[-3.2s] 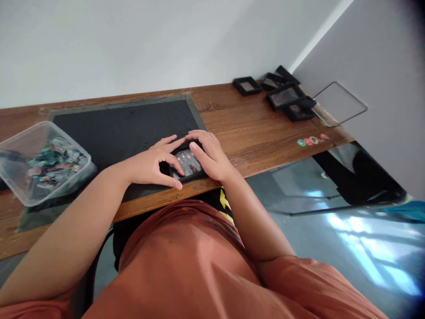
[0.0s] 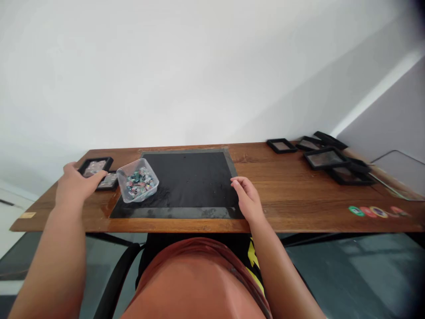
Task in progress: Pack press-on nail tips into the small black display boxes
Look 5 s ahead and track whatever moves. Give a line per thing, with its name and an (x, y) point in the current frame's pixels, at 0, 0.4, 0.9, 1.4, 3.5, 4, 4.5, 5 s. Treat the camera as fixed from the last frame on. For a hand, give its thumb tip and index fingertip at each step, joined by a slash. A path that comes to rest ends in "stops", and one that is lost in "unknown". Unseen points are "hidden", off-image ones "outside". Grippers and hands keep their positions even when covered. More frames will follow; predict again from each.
black display box filled with nail tips: (95, 167) (100, 178) (107, 176) (104, 177) hidden hidden (99, 179) (99, 179)
black hinged display box with clear window: (325, 159) (325, 159) (325, 159) (325, 159) (325, 159) (326, 158) (293, 162) (248, 157)
left hand: (110, 170)/(76, 160) (113, 179)/(77, 171) (120, 179)/(89, 171) (116, 179)/(89, 174) unknown
right hand: (234, 180)/(231, 182) (231, 183)/(230, 180) (229, 184)/(230, 179) (228, 185)/(228, 181) (292, 172)/(296, 164) (311, 168)/(317, 164) (291, 171)/(292, 172) (252, 169)/(253, 168)

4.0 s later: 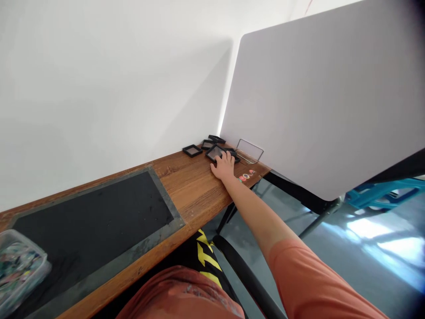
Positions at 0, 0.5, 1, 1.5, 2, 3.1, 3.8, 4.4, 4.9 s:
black hinged display box with clear window: (216, 154) (200, 164) (166, 172) (109, 204) (117, 227) (114, 216) (106, 230) (83, 239) (99, 229)
right hand: (212, 164)/(214, 160) (202, 171)/(203, 170) (174, 181)/(175, 179) (123, 204)/(124, 203) (125, 201)/(131, 204) (130, 233)/(112, 197) (134, 221)/(98, 221) (120, 232)/(104, 201) (117, 245)/(121, 234)

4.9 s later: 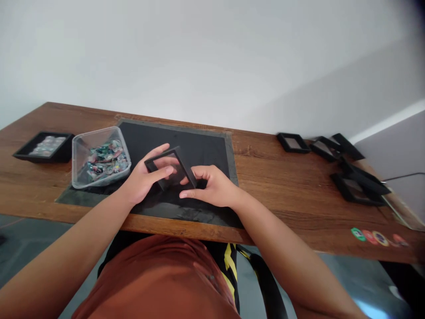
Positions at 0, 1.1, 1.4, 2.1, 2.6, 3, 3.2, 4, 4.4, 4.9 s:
black hinged display box with clear window: (171, 170) (177, 172) (176, 172) (179, 169) (177, 172) (177, 176) (178, 178) (185, 169) (185, 166) (187, 166)
left hand: (175, 168)/(171, 148) (187, 207)/(178, 149) (190, 211)/(174, 146) (183, 196)/(170, 142) (182, 197)/(179, 150) (178, 202)/(186, 158) (180, 204)/(188, 162) (180, 193)/(190, 169) (180, 188)/(181, 162) (181, 181)/(185, 169)
right hand: (179, 198)/(183, 187) (179, 192)/(182, 187) (180, 193)/(187, 193) (182, 189)/(192, 194) (182, 192)/(193, 198) (177, 200)/(189, 203) (178, 201)/(189, 204) (183, 193)/(192, 197) (184, 189)/(193, 194) (192, 172)/(195, 180)

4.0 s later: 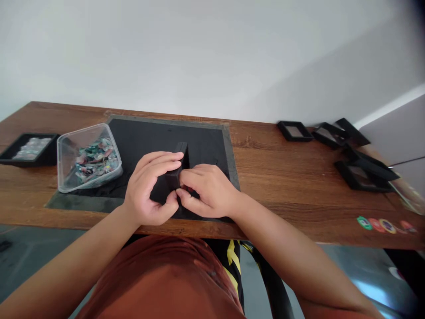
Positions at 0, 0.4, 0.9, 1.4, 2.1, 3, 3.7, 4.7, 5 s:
black hinged display box with clear window: (178, 166) (178, 163) (180, 162) (179, 175) (177, 176) (183, 183) (190, 176) (198, 175) (199, 171)
left hand: (175, 191)/(183, 165) (174, 187)/(173, 159) (175, 179)/(178, 166) (170, 181)/(176, 171) (183, 192)/(180, 153) (179, 202)/(184, 155) (174, 216)/(183, 158) (184, 216)/(185, 159) (185, 210)/(184, 158)
right hand: (178, 192)/(188, 196) (178, 188)/(188, 192) (186, 169)/(190, 177) (184, 182)/(178, 159) (176, 206)/(174, 152) (198, 199)/(176, 159) (210, 153)/(194, 138) (208, 148)/(210, 136) (207, 152)/(211, 137)

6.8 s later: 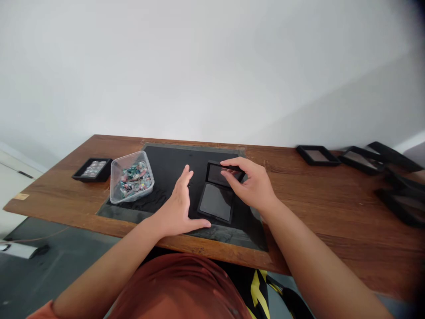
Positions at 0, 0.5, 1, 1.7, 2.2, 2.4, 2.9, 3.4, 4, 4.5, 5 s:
small bunch of press-on nail tips: hidden hidden (133, 172) (194, 175) (210, 189) (209, 190) (210, 187) (211, 181) (213, 178) (201, 169) (200, 169)
left hand: (210, 224)/(194, 170) (136, 176)/(138, 169) (136, 173)/(134, 174) (199, 176)/(200, 169) (214, 191)/(214, 187) (214, 192)/(212, 190) (217, 189)/(210, 188) (211, 181)/(211, 180) (208, 181)/(211, 180) (200, 171)/(200, 168) (199, 169)/(199, 166)
right hand: (224, 171)/(220, 165) (220, 178)/(214, 165) (224, 174)/(220, 164) (235, 165)/(232, 163) (236, 165)/(231, 165) (233, 167)/(228, 167) (234, 177)/(224, 178) (220, 183)/(211, 178) (220, 179)/(218, 180) (228, 186)/(226, 192) (222, 195)/(221, 198)

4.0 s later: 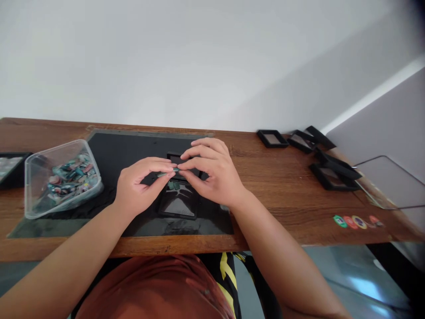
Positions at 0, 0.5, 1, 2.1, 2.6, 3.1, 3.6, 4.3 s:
small bunch of press-on nail tips: (175, 169) (161, 160) (160, 159) (167, 165) (168, 164) (168, 164) (168, 164) (176, 176)
left hand: (170, 173)/(173, 171) (159, 162)/(159, 158) (160, 159)/(159, 156) (164, 164)/(167, 161) (164, 163)/(166, 161) (165, 162)/(164, 161) (164, 162)/(164, 161) (173, 174)/(174, 174)
right hand: (182, 170)/(180, 171) (191, 177)/(188, 184) (188, 186)/(188, 189) (179, 190)/(178, 185) (180, 181)/(179, 185) (174, 185)/(172, 180) (174, 184)/(172, 184) (194, 177)/(200, 187)

